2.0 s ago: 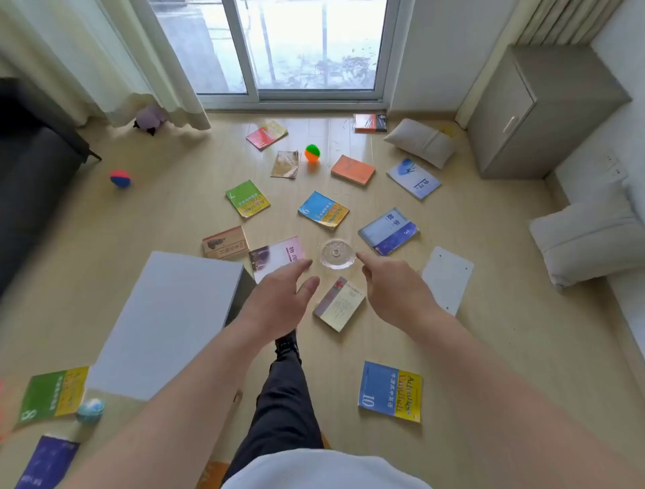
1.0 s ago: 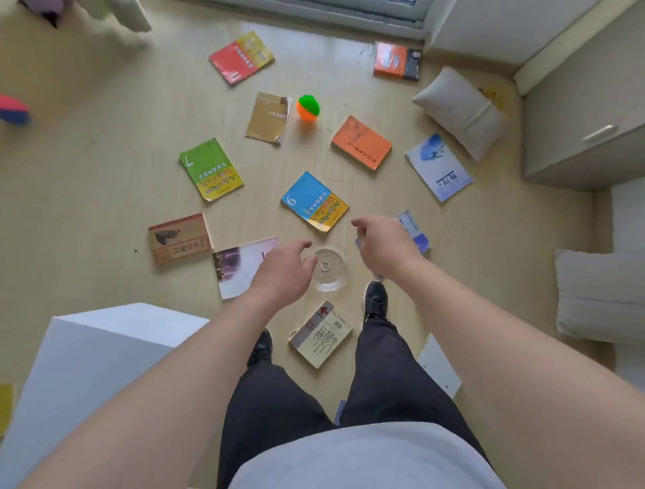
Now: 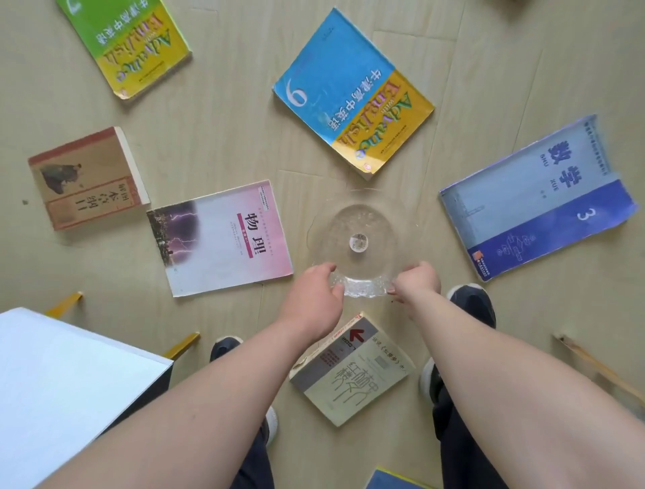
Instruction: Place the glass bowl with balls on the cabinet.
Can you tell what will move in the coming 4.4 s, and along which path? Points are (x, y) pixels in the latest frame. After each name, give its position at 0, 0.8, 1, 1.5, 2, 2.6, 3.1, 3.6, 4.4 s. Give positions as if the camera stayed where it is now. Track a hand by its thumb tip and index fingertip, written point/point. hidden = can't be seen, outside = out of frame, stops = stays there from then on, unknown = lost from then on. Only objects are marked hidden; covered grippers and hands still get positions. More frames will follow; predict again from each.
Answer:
clear glass bowl: (359, 243) hidden hidden hidden hidden outside outside outside hidden

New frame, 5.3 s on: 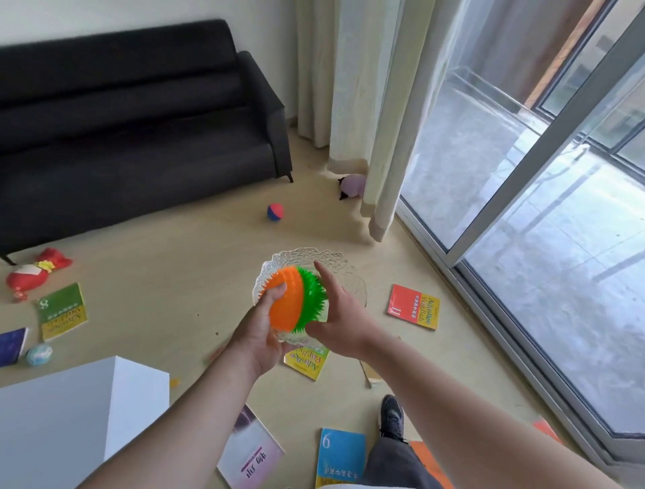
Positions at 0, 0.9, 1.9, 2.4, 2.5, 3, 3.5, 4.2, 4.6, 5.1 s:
clear glass bowl: (314, 287) (344, 160) (247, 143) (254, 202) (253, 205) (245, 217) (192, 221) (130, 265) (93, 275) (76, 325)
orange and green spiky ball: (293, 298) (329, 165) (239, 152) (248, 211) (247, 213) (241, 226) (194, 234) (139, 283) (103, 293) (81, 338)
blue and pink spiky ball: (275, 212) (275, 212) (275, 212) (275, 212) (274, 212) (262, 201) (214, 225) (159, 264) (123, 273) (108, 312)
left hand: (290, 286)/(295, 290) (321, 154)/(329, 165) (234, 136)/(240, 160) (242, 202)/(249, 214) unknown
right hand: (310, 325)/(317, 259) (371, 142)/(356, 135) (257, 119)/(258, 122) (267, 198)/(270, 194) (267, 207)/(270, 200) (253, 200)/(256, 187) (199, 203)/(207, 211) (134, 246)/(138, 249) (93, 257)/(99, 262) (61, 292)/(80, 299)

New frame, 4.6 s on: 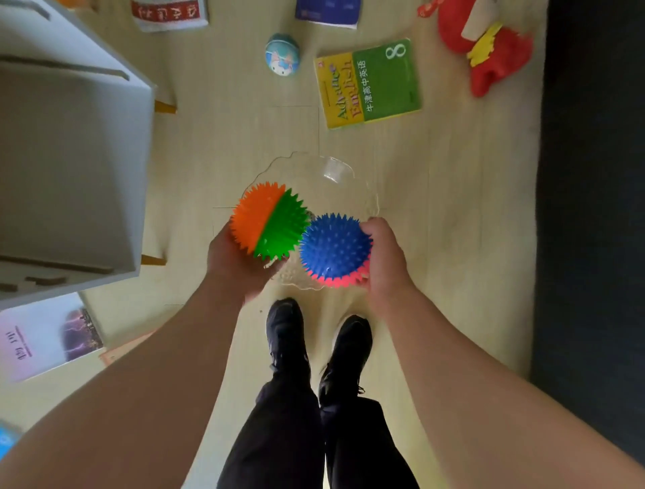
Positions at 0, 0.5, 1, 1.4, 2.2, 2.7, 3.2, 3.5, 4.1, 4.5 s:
clear glass bowl: (314, 212) (263, 138) (228, 128) (232, 136) (166, 52) hidden hidden hidden hidden hidden
orange and green spiky ball: (270, 222) (228, 147) (188, 141) (198, 150) (106, 71) hidden hidden hidden hidden hidden
blue and pink spiky ball: (337, 250) (296, 179) (259, 160) (266, 164) (236, 97) outside hidden hidden hidden hidden
teal patterned ball: (282, 55) (282, 55) (282, 55) (282, 55) outside hidden hidden hidden hidden hidden
left hand: (248, 223)/(266, 212) (180, 141)/(212, 149) (171, 139)/(187, 146) (185, 156)/(198, 158) (72, 84)/(113, 103) unknown
right hand: (358, 228)/(353, 230) (333, 117)/(315, 149) (288, 86)/(291, 53) (276, 89)/(264, 48) outside unknown

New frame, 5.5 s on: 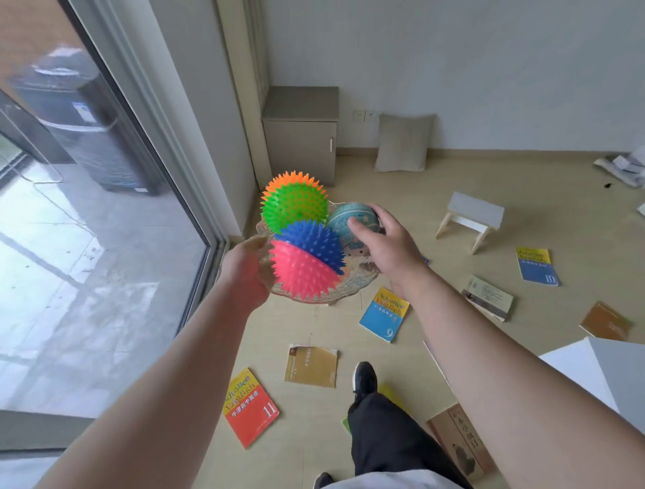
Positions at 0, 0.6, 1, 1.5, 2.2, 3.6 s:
clear glass bowl: (322, 257) (326, 146) (323, 96) (295, 85) (310, 53) (333, 45)
orange and green spiky ball: (294, 203) (315, 112) (315, 65) (308, 60) (328, 37) (340, 41)
blue and pink spiky ball: (307, 259) (319, 151) (317, 100) (281, 78) (298, 41) (320, 37)
teal patterned ball: (354, 226) (352, 123) (346, 72) (309, 82) (313, 55) (329, 51)
left hand: (270, 243)/(272, 246) (293, 147)/(301, 136) (294, 103)/(302, 87) (275, 65)/(282, 60) (291, 64)/(297, 61) (318, 49)/(315, 50)
right hand: (347, 218)/(356, 205) (347, 112)/(352, 116) (342, 59)/(348, 69) (321, 78)/(316, 81) (328, 68)/(326, 65) (350, 50)/(345, 45)

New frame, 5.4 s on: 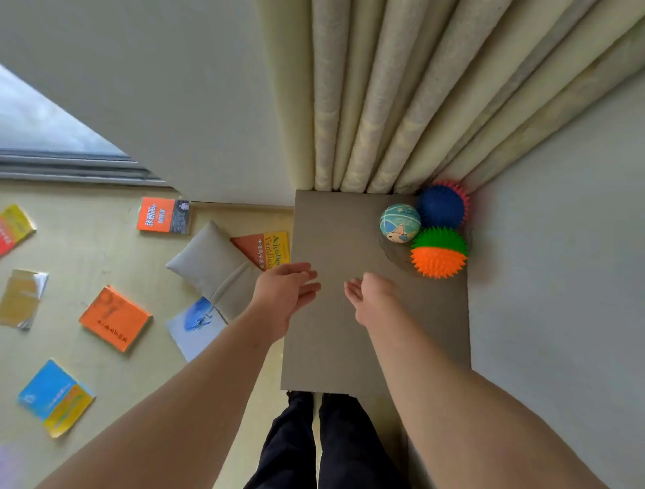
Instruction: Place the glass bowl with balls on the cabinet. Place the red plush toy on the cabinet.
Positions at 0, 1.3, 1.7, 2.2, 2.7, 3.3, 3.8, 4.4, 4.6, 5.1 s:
left hand: (306, 278)/(311, 269) outside outside outside outside outside outside outside outside outside
right hand: (365, 282)/(349, 278) outside outside outside outside outside outside outside outside outside

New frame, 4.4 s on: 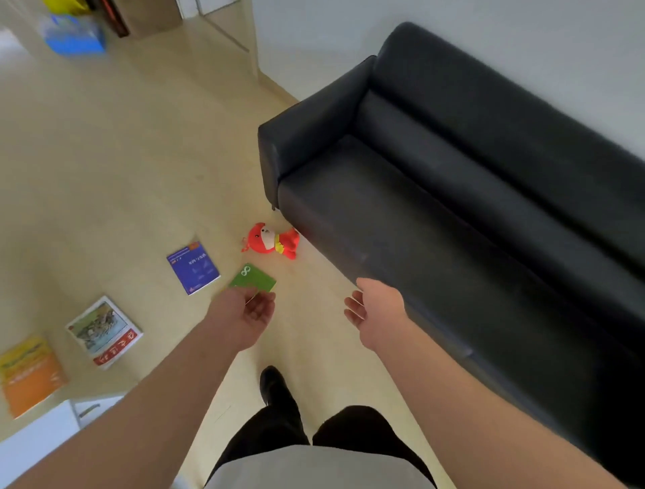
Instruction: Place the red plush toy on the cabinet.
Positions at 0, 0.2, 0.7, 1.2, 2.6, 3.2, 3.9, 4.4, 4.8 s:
red plush dog toy: (271, 241) (271, 241) (271, 241) (271, 241) (248, 200) (468, 321) outside outside outside
left hand: (262, 293)/(267, 291) (247, 239)/(249, 235) (245, 229)/(245, 226) (249, 260)/(251, 257) (239, 141)/(240, 171) (538, 319)/(531, 304) outside outside unknown
right hand: (357, 283)/(361, 285) (319, 226)/(321, 228) (288, 220)/(287, 221) (284, 244)/(294, 244) (243, 190)/(246, 211) (637, 357)/(558, 343) outside unknown

